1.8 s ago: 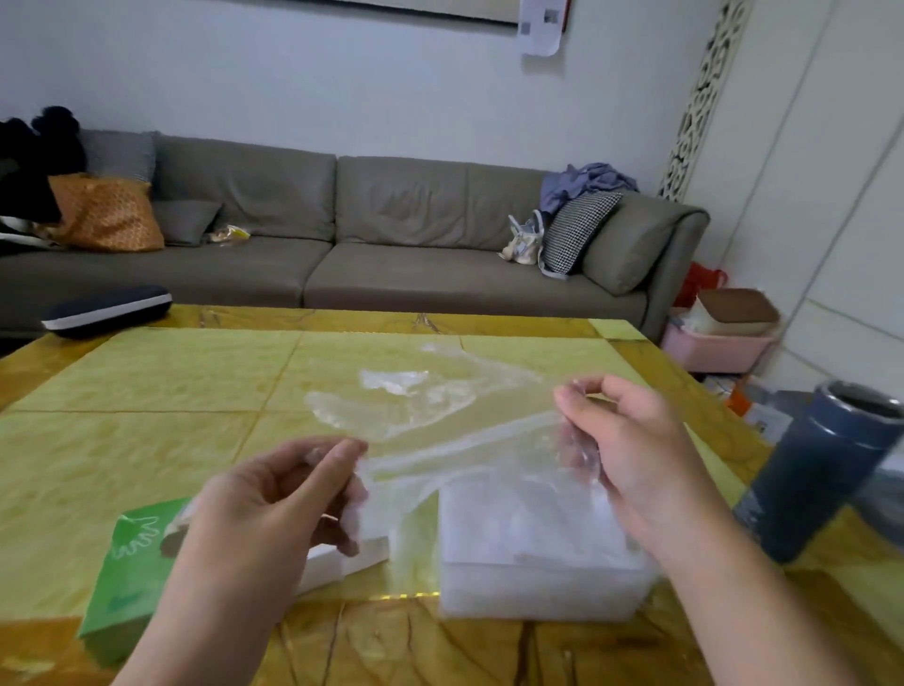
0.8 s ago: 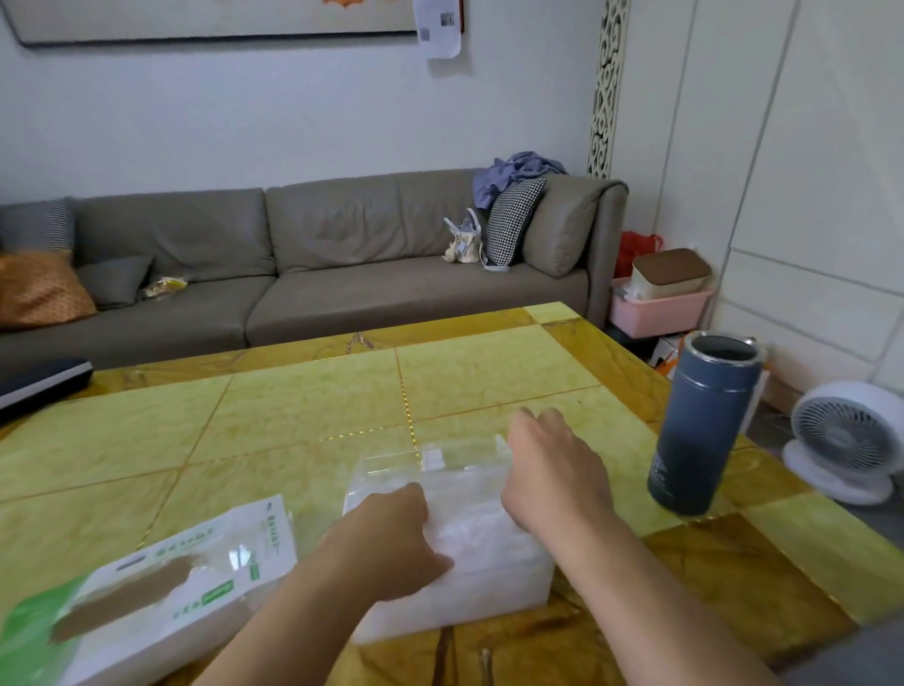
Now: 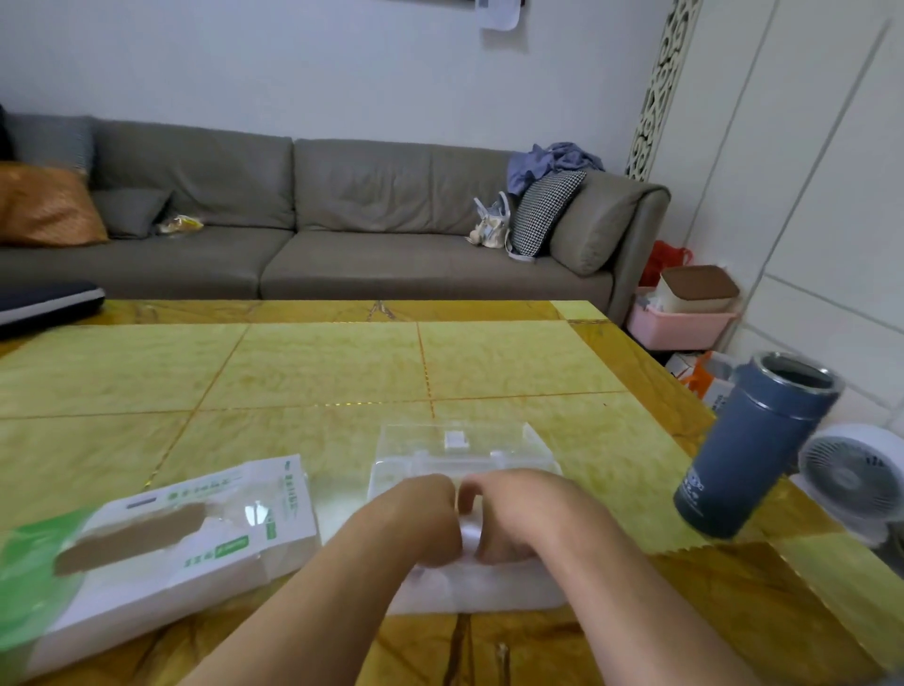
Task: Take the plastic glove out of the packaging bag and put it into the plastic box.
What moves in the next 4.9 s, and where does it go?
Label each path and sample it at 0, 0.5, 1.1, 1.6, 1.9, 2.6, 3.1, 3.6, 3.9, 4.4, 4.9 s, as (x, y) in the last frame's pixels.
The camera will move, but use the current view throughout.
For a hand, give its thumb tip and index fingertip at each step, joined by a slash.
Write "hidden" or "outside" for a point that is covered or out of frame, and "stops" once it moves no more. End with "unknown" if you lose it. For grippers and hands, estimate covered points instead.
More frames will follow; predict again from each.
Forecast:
clear plastic glove: (469, 526) (487, 521) hidden hidden hidden hidden hidden hidden hidden hidden hidden
clear plastic glove: hidden hidden hidden hidden (144, 519) (76, 440) (170, 473) (350, 423) (467, 452) (495, 502) (476, 506)
left hand: (443, 535)/(440, 536) (437, 529)/(438, 515) (146, 530)/(157, 545) (142, 553)/(179, 561) (155, 550)/(139, 570) outside/(8, 381) (163, 470)/(190, 435) (295, 480)/(298, 460) (393, 398)/(393, 348) (484, 534)/(453, 495) (475, 534)/(456, 497)
right hand: (487, 557)/(465, 511) (483, 543)/(454, 502) (259, 565)/(190, 506) (259, 614)/(196, 572) (264, 609)/(201, 565) (238, 600)/(178, 541) (240, 464)/(236, 478) (456, 400)/(466, 449) (538, 425)/(552, 463) (564, 467)/(571, 477) (491, 524)/(472, 494)

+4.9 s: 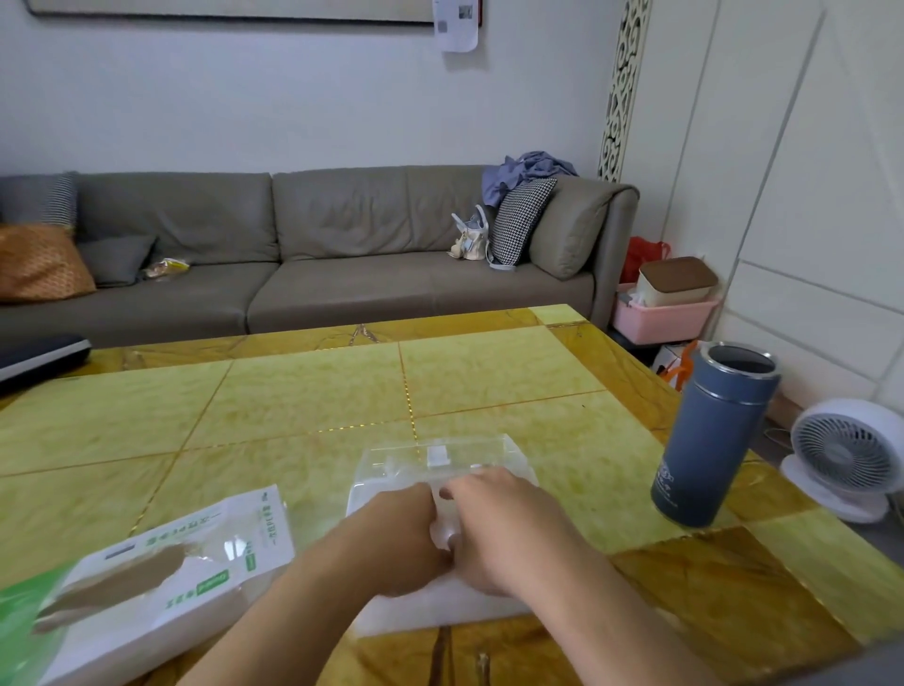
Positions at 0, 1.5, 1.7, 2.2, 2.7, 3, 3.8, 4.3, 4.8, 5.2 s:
clear plastic glove: (445, 521) (446, 545) (448, 545) (410, 531) hidden hidden hidden hidden hidden hidden
clear plastic glove: hidden hidden hidden hidden hidden hidden (105, 569) (71, 554) (184, 544) (277, 518)
left hand: (448, 548)/(431, 513) (443, 566)/(425, 559) (418, 557)/(409, 551) (346, 550)/(385, 504) (138, 605)/(140, 625) (115, 574)/(83, 605) (102, 525)/(62, 513) (52, 476)/(88, 505) (154, 488)/(170, 490) (227, 504)/(238, 460)
right hand: (462, 536)/(445, 509) (482, 545)/(445, 508) (478, 541)/(442, 506) (474, 504)/(451, 482) (222, 659)/(165, 598) (231, 674)/(174, 618) (220, 647)/(158, 583) (205, 653)/(162, 588) (242, 512)/(224, 537) (309, 487)/(316, 416)

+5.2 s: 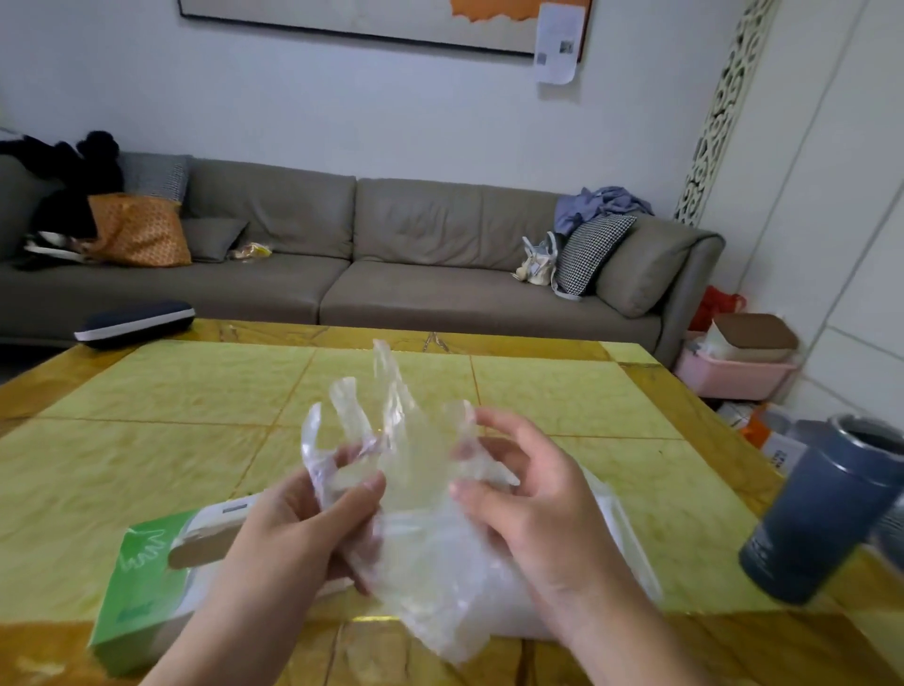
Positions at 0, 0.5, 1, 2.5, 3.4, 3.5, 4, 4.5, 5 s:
green and white glove carton: (226, 569) (226, 569) (226, 569) (226, 569) (254, 547) (256, 547) (265, 556) (245, 553) (245, 553)
clear plastic glove: (421, 509) (509, 476) (553, 522) (550, 551) hidden hidden hidden hidden hidden
clear plastic glove: hidden hidden hidden hidden hidden hidden (193, 471) (336, 483) (400, 481)
left hand: (386, 488)/(385, 448) (403, 462)/(386, 456) (549, 551)/(540, 514) (525, 562)/(505, 536) (275, 526)/(262, 553) (253, 528)/(248, 550) (161, 405)/(160, 397) (250, 428)/(248, 430) (332, 448)/(317, 448)
right hand: (448, 486)/(463, 420) (594, 470)/(594, 479) (599, 498)/(606, 483) (573, 571)/(543, 536) (328, 612)/(275, 545) (342, 619)/(285, 561) (333, 610)/(276, 545) (335, 544)/(300, 479) (440, 450)/(414, 467)

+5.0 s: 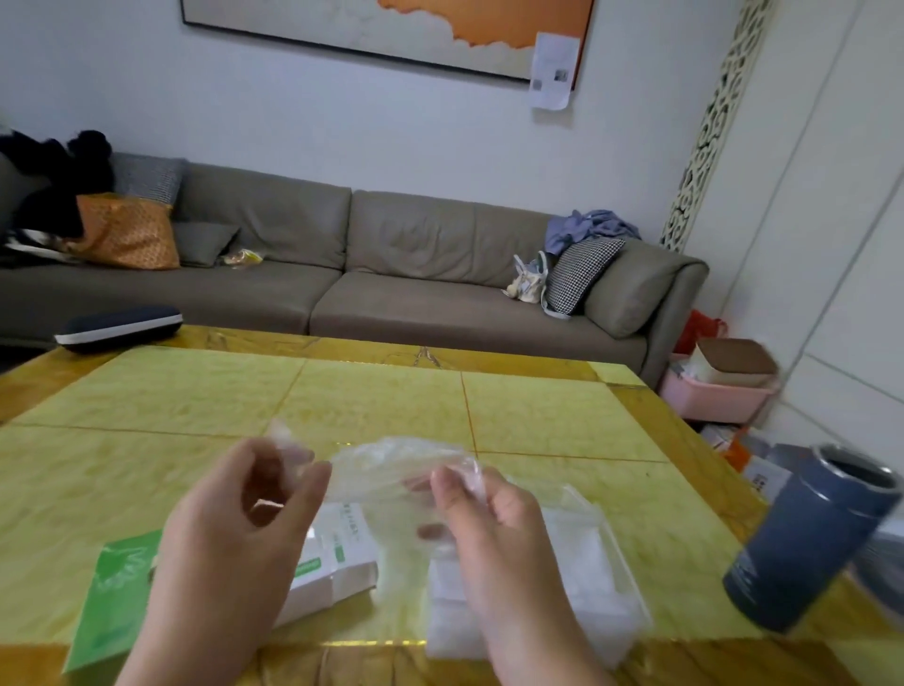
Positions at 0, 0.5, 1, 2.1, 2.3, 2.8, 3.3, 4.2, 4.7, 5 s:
green and white glove carton: (226, 583) (226, 583) (226, 583) (226, 583) (226, 583) (226, 583) (226, 583) (226, 583) (246, 576) (226, 577)
clear plastic glove: (395, 502) (406, 536) (497, 526) (546, 562) (534, 562) (529, 573) (520, 585) hidden hidden hidden
clear plastic glove: hidden (210, 552) (210, 552) (210, 552) (210, 552) (210, 552) (210, 552) (247, 535) (263, 476) (297, 456)
left hand: (328, 467)/(313, 467) (390, 510)/(400, 496) (490, 507)/(486, 505) (540, 593)/(514, 542) (531, 591)/(519, 550) (497, 548)/(495, 509) (481, 534)/(487, 538) (265, 530)/(270, 525) (181, 446)/(191, 465) (205, 449)/(218, 469)
right hand: (436, 472)/(410, 488) (442, 491)/(409, 476) (516, 526)/(490, 492) (611, 546)/(612, 516) (572, 547)/(559, 526) (537, 612)/(521, 552) (537, 623)/(511, 559) (431, 585)/(389, 526) (305, 644)/(260, 592) (224, 615)/(233, 531)

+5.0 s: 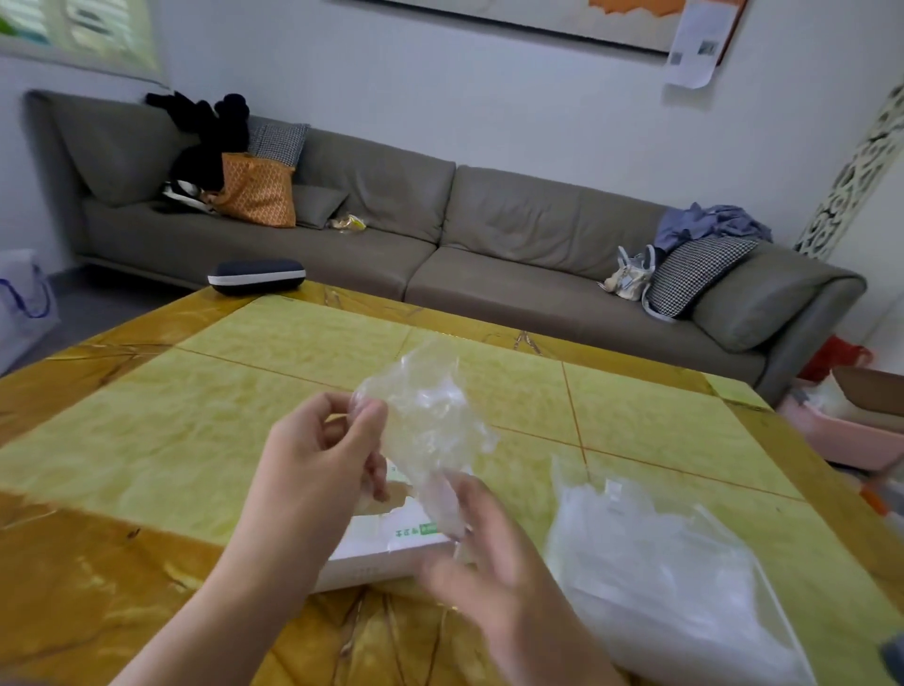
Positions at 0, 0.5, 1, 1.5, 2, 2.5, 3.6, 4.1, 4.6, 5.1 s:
clear plastic glove: (428, 421) (546, 480) (525, 476) (470, 493) (522, 590) (617, 523) (638, 566) (636, 579) (629, 586) (642, 582)
left hand: (380, 402)/(384, 422) (525, 518)/(521, 535) (537, 508)/(518, 510) (424, 427)/(435, 439) (503, 513)/(497, 533) (748, 563)/(748, 504) (666, 617)/(649, 557) (651, 576)/(645, 567) (625, 592)/(623, 573) (624, 577)/(624, 570)
right hand: (399, 563)/(402, 485) (600, 482)/(623, 502) (626, 462)/(582, 493) (502, 597)/(537, 606) (590, 505)/(608, 538) (735, 522)/(730, 554) (705, 560)/(694, 551) (644, 603)/(624, 560) (672, 627)/(654, 567) (684, 625)/(702, 625)

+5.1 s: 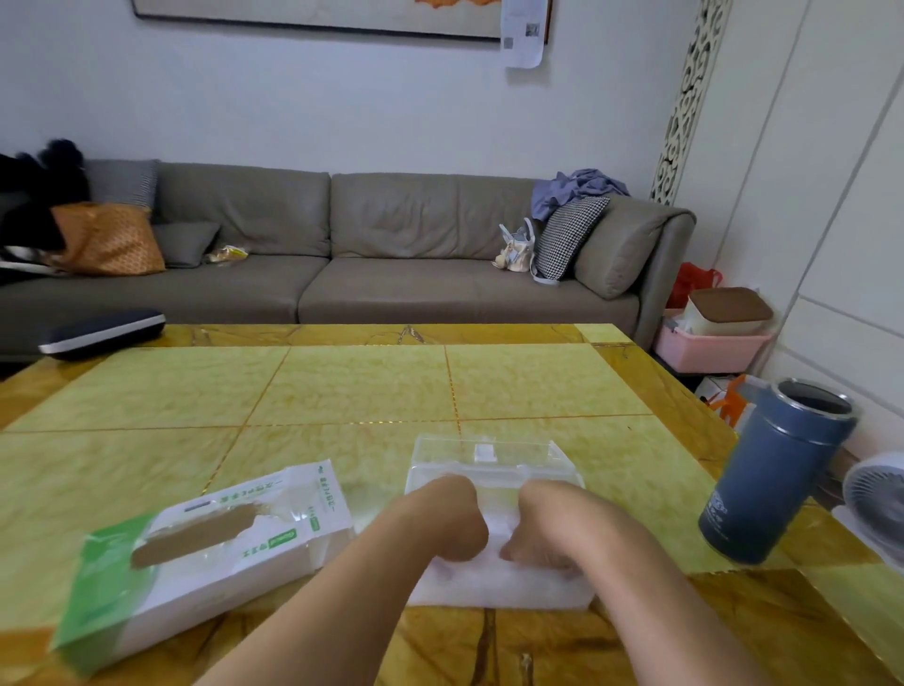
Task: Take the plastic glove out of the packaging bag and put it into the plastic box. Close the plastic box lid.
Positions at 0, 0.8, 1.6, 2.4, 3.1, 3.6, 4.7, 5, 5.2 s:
clear plastic box with hinged lid: (497, 529) (497, 529) (497, 529) (497, 529) (497, 529) (490, 510) (442, 518) (436, 523) (428, 517)
green and white glove carton: (206, 557) (218, 554) (183, 563) stops
left hand: (458, 527)/(461, 522) (235, 583)/(233, 578) (337, 481)/(356, 450) (475, 504)/(464, 518) (474, 498)/(470, 450) (487, 518)/(473, 528) (349, 577)/(364, 551) (371, 501)/(359, 462) (374, 494)/(366, 455)
right hand: (518, 552)/(536, 547) (241, 595)/(231, 502) (486, 450)/(450, 451) (543, 534)/(522, 519) (568, 438)/(570, 443) (558, 470)/(544, 461) (528, 477)/(516, 437) (536, 474)/(494, 444) (463, 488)/(479, 441)

